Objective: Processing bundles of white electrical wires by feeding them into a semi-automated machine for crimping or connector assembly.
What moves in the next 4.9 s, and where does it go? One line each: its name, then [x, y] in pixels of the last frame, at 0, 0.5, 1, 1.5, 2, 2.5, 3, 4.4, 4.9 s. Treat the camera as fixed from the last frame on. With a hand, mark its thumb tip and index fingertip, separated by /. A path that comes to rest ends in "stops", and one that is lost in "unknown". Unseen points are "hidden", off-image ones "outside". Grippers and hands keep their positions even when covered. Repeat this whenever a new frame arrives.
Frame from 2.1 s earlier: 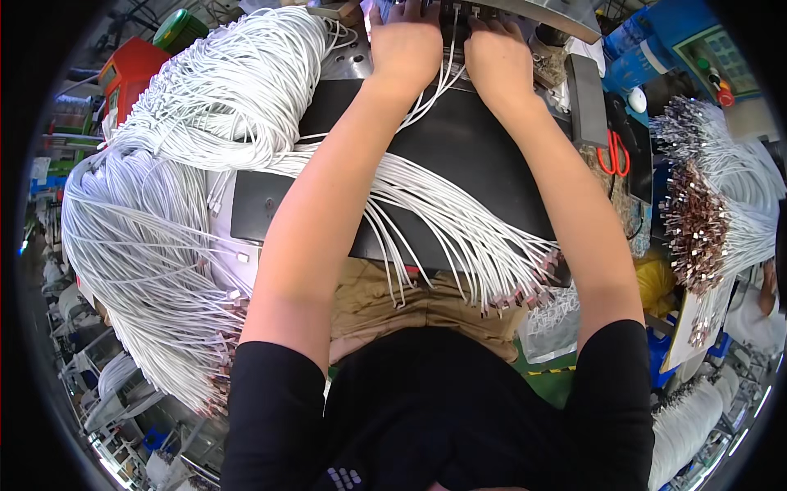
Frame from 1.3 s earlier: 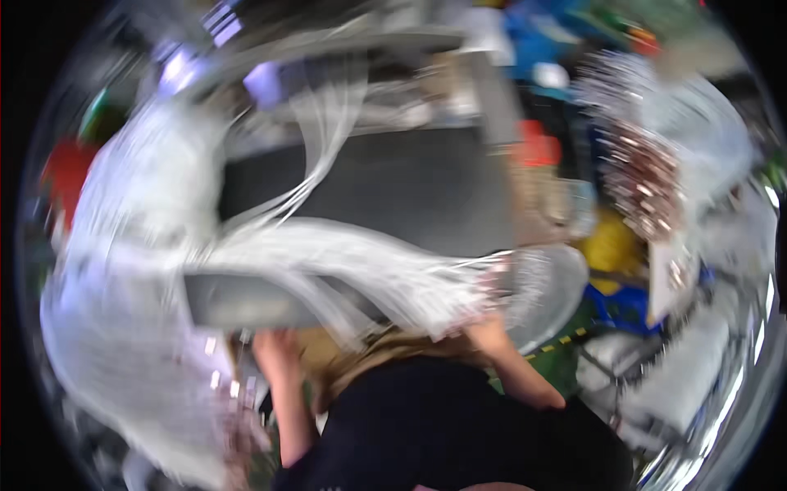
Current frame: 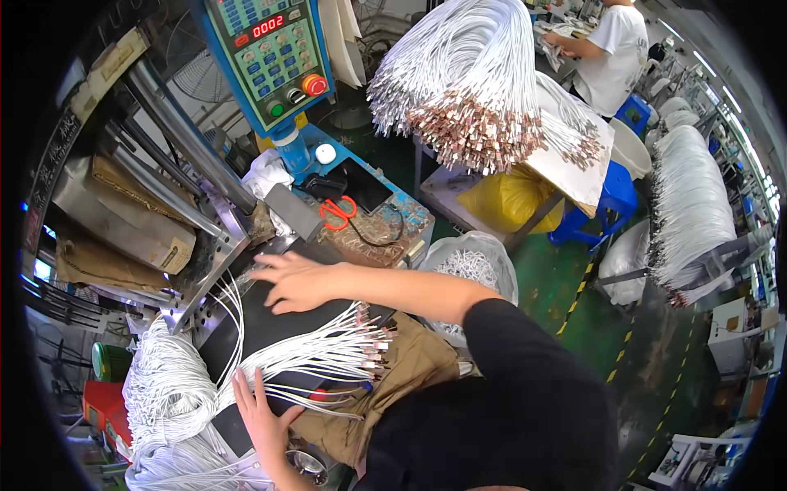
metal connector fixture bar: [260, 270] [260, 270] [260, 270] [273, 274] [273, 274] [273, 274] [272, 282] stops
set of four white cables: hidden hidden hidden [226, 338] [248, 321] [291, 375] [284, 337] [289, 337] [290, 335]
fanned bundle of white cables with plugs: [301, 358] [312, 337] [298, 331] [290, 340] [316, 330] stops
left hand: [300, 410]/[257, 371] [303, 352]/[282, 310] [326, 338]/[299, 302] [215, 362]/[218, 358] [243, 335]/[244, 344] [300, 318]/[311, 321] [274, 297]/[284, 297] [279, 299]/[286, 305] [285, 300]/[290, 306]
right hand: [281, 316]/[274, 309] [330, 252]/[325, 258] [266, 276]/[261, 271] [272, 341]/[254, 316] [293, 289]/[287, 285] [265, 321]/[259, 315] [292, 284]/[283, 273] [284, 288]/[280, 281] [284, 288]/[278, 280]

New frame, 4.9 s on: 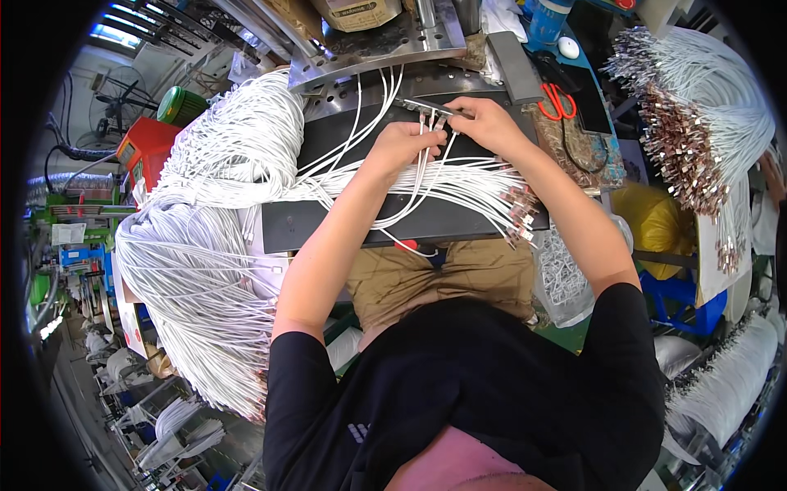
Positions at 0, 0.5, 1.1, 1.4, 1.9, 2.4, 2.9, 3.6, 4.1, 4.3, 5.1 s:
metal connector fixture bar: [437, 109] [446, 109] [450, 111] [451, 111] [446, 114] [439, 127] [439, 127] [439, 127] [403, 90] [380, 44] [373, 39]
metal connector fixture bar: hidden hidden hidden hidden [382, 36] [381, 37] [395, 59] [417, 97] [430, 90] stops
set of four white cables: [375, 119] [375, 119] [375, 119] [375, 119] [375, 119] [371, 108] [359, 99] [290, 155] hidden hidden hidden
set of four white cables: [424, 169] [429, 169] [434, 165] [433, 166] [434, 168] [441, 177] [441, 177] [441, 177] [413, 133] [390, 93] [393, 104]
left hand: [443, 134]/[441, 143] [434, 123]/[440, 135] [436, 124]/[437, 135] [424, 125]/[429, 139] [430, 122]/[436, 141] [383, 72]/[384, 80] [408, 96]/[403, 106] [336, 143]/[330, 149] [442, 157]/[428, 156] [419, 109]/[407, 114] [377, 62]/[367, 38]
right hand: [448, 122]/[444, 111] [445, 128]/[455, 113] [457, 129]/[460, 118] [459, 131]/[460, 120] [458, 133]/[460, 121] [414, 30]/[421, 16] [408, 14]/[418, 6] [468, 104]/[460, 85] [446, 82]/[446, 79] [417, 30]/[422, 24] [386, 60]/[390, 37]

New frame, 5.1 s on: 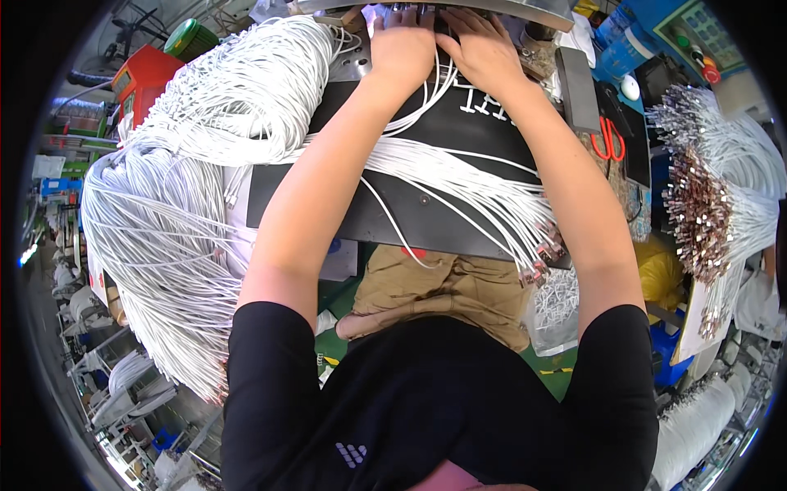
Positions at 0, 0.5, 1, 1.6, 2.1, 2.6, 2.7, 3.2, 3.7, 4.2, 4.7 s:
set of four white cables: hidden hidden hidden hidden hidden hidden hidden hidden [436, 106] [444, 141] [448, 169]
fanned bundle of white cables with plugs: [443, 174] [443, 174] [443, 174] [443, 174] [443, 174] [460, 181] [453, 180] [466, 186] [469, 205] stops
white plastic molding runner: [486, 107] [486, 107] [486, 107] [486, 107] [486, 107] [601, 210] [619, 286] hidden hidden hidden hidden
left hand: [426, 36]/[424, 7] [428, 77]/[423, 69] [333, 230]/[348, 236] [334, 245]/[342, 250] [315, 243]/[300, 227] [422, 183]/[433, 134] [389, 171]/[387, 143] [501, 184]/[503, 163] [368, 102]/[355, 108] [427, 126]/[410, 133] [445, 156]/[432, 190]
right hand: [442, 36]/[453, 13] [507, 80]/[512, 58] [519, 261]/[513, 258] [524, 290]/[527, 282] [603, 242]/[591, 243] [617, 219]/[609, 212] [619, 276]/[611, 283] [501, 185]/[501, 128] [490, 141]/[491, 135] [457, 169]/[455, 142] [481, 171]/[479, 162]

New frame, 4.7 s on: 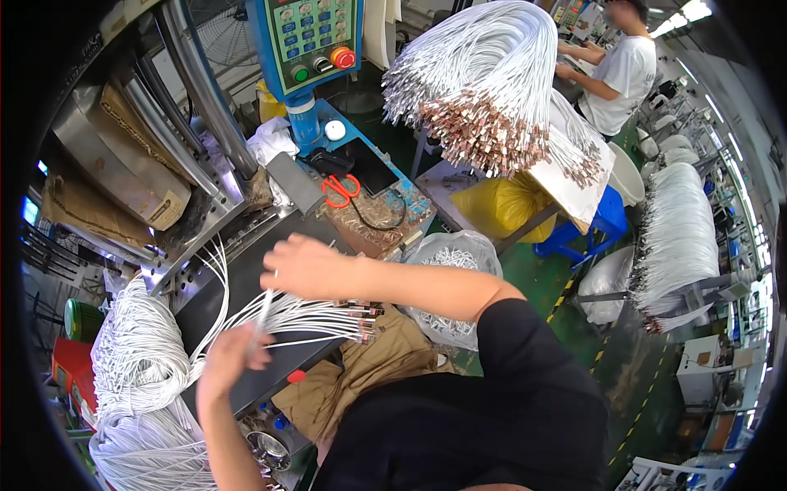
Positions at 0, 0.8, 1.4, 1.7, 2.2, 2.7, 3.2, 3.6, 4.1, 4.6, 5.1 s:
metal connector fixture bar: hidden hidden hidden hidden hidden hidden hidden hidden [191, 216] [207, 228] [223, 240]
metal connector fixture bar: [246, 236] [246, 236] [252, 241] [261, 243] [262, 249] [264, 253] [266, 256] [264, 257] [261, 260] [251, 277] [251, 277]
set of four white cables: [225, 285] [225, 285] [225, 285] [225, 285] [225, 285] [225, 285] [225, 285] [225, 285] [225, 285] [223, 279] [181, 280]
left hand: [250, 313]/[266, 336] [244, 271]/[255, 261] [257, 267]/[266, 267] [275, 270]/[285, 273] [276, 268]/[283, 274] [272, 265]/[282, 267] [275, 273]/[280, 283] [268, 271]/[279, 277] [258, 275]/[269, 284] [195, 247]/[204, 251] [196, 295]/[200, 289]
right hand: [282, 299]/[277, 295] [292, 293]/[295, 285] [282, 246]/[273, 231] [278, 238]/[271, 236] [276, 253]/[273, 246] [276, 261]/[275, 250] [283, 266]/[285, 249] [280, 266]/[281, 249] [283, 263]/[285, 246] [237, 218]/[242, 198] [211, 177]/[217, 165]

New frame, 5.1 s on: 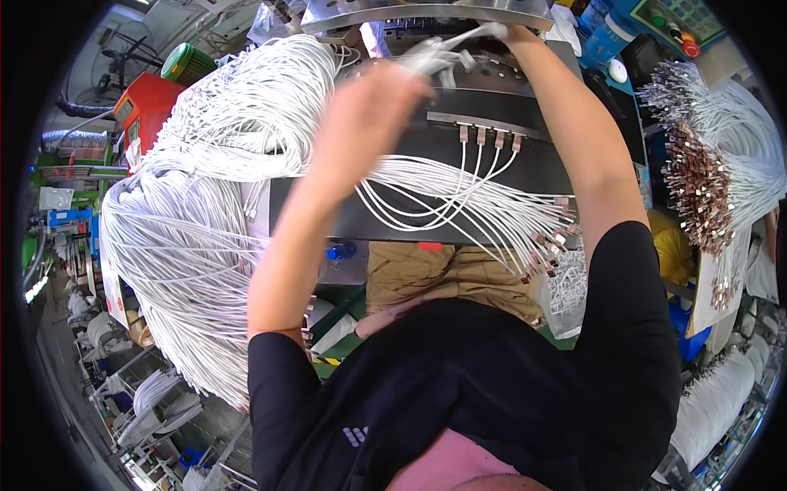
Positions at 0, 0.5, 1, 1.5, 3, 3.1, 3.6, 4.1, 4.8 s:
metal connector fixture bar: [457, 64] [467, 89] [471, 91] stops
metal connector fixture bar: [484, 123] [484, 123] [448, 83] [425, 14] hidden hidden hidden hidden [436, 17]
set of four white cables: [476, 180] [483, 174] [442, 122] [431, 41] [438, 90] [438, 93] [432, 100] [432, 90] [432, 91]
white plastic molding runner: [455, 55] [478, 106] stops
left hand: [410, 92]/[408, 90] [465, 174]/[474, 159] [463, 145]/[451, 143] [462, 58]/[444, 67] [435, 41]/[432, 28] [438, 35]/[436, 20] [435, 36]/[434, 25] [420, 37]/[417, 15] [421, 40]/[414, 17]
right hand: [460, 1]/outside [504, 98]/[502, 78] [493, 83]/[492, 80] outside outside outside outside [447, 39]/[450, 16] [451, 39]/[450, 18]

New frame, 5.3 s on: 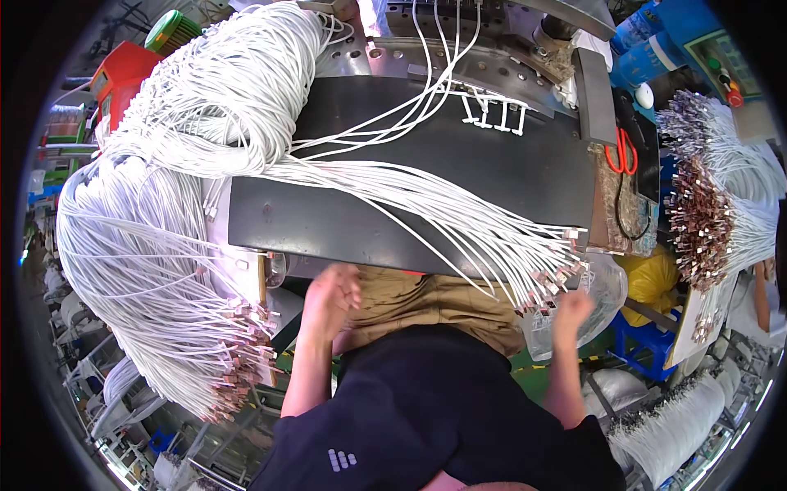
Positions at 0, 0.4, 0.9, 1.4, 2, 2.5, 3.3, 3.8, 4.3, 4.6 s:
set of four white cables: hidden hidden hidden hidden hidden hidden [453, 95] [463, 152] [450, 231] [443, 168]
fanned bundle of white cables with plugs: [424, 200] [424, 200] [424, 200] [424, 200] [460, 213] [455, 181] [461, 190] stops
white plastic molding runner: [492, 112] [492, 112] [492, 112] [492, 112] [595, 301] hidden hidden hidden hidden hidden
left hand: [332, 267]/[348, 276] [315, 252]/[325, 255] [297, 247]/[308, 242] [408, 287]/[386, 238] [374, 191]/[388, 151] [400, 170]/[400, 139] [341, 106]/[333, 116] [453, 151]/[419, 146] [483, 211]/[487, 223] [473, 99]/[481, 108]
right hand: [568, 285]/[566, 280] [520, 297]/[525, 278] [506, 299]/[509, 273] [608, 233]/[586, 228] [602, 274]/[584, 289] [617, 255]/[620, 239] [555, 151]/[553, 124] [510, 179]/[498, 149] [556, 122]/[538, 103] [505, 158]/[510, 156]

